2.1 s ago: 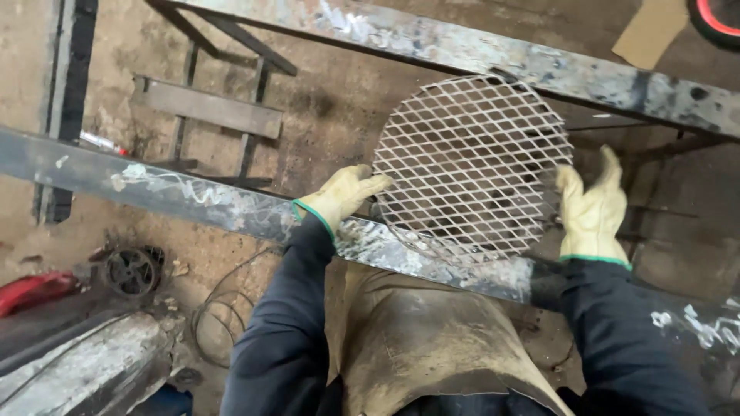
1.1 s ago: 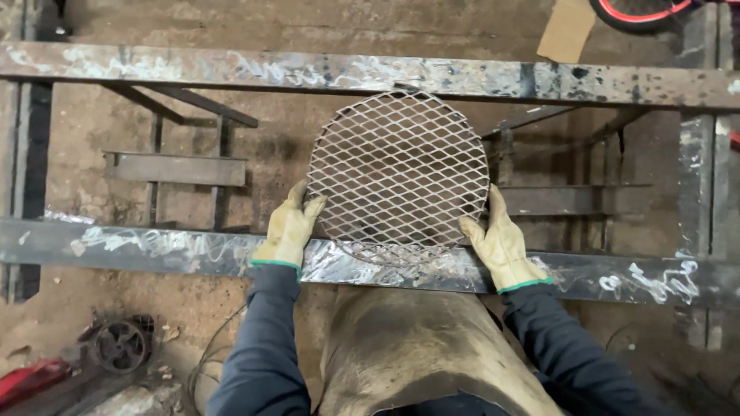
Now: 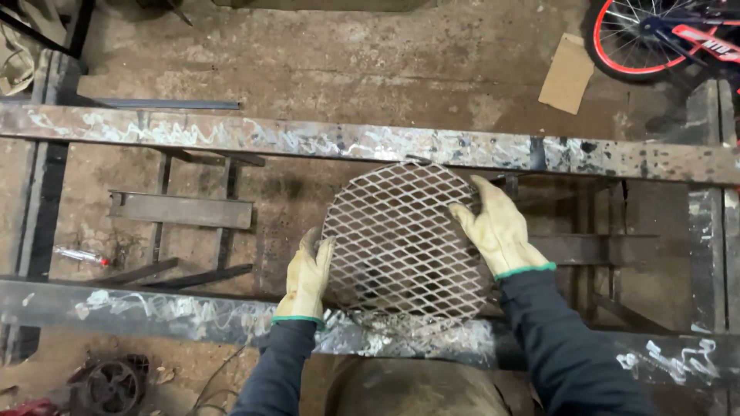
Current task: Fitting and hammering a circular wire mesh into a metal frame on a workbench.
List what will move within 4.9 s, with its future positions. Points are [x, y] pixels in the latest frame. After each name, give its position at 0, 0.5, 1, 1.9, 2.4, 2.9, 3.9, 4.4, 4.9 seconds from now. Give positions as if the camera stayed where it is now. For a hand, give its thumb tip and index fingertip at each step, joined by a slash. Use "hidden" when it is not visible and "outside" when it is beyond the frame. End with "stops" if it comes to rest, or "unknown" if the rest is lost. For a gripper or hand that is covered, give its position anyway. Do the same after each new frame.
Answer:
left hand: [321, 246]/[316, 232] [329, 236]/[324, 231] [324, 247]/[320, 238] [324, 250]/[320, 241] [315, 260]/[321, 248] [331, 179]/[340, 178] [364, 182]/[367, 184] [348, 180]/[347, 175] [351, 173]/[351, 161]
right hand: [455, 205]/[482, 172] [447, 184]/[460, 172] [455, 190]/[462, 180] [453, 189]/[463, 179] [455, 192]/[466, 184] [456, 191]/[465, 182] [463, 192]/[471, 183] stops

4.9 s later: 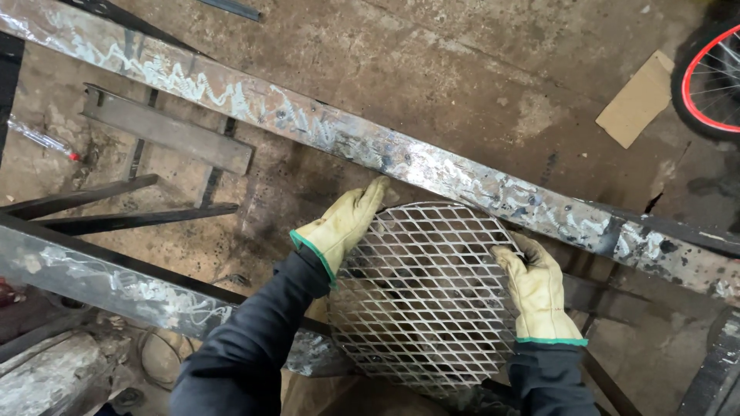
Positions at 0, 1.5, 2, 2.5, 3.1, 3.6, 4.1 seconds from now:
circular wire mesh with metal ring: [423, 296] [435, 287] [429, 287] [425, 290] stops
left hand: [371, 200]/[374, 178] [397, 202]/[412, 195] [407, 197]/[393, 207] [392, 205]/[390, 205] [390, 206]/[387, 203] [389, 202]/[382, 207] [388, 202]/[381, 211]

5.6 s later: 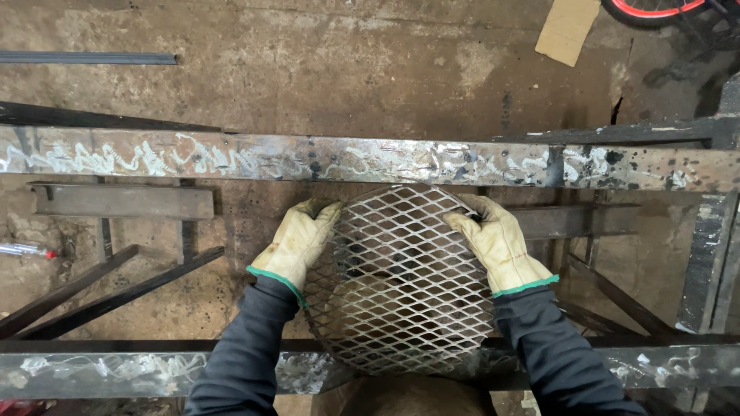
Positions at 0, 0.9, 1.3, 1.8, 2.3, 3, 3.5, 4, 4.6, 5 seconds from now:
left hand: [332, 204]/[339, 209] [337, 204]/[338, 211] [334, 204]/[339, 211] [330, 202]/[336, 200] [315, 203]/[330, 192] [314, 208]/[326, 194] [323, 201]/[335, 193] [330, 199]/[342, 196] [333, 206]/[343, 199] [319, 210]/[333, 195]

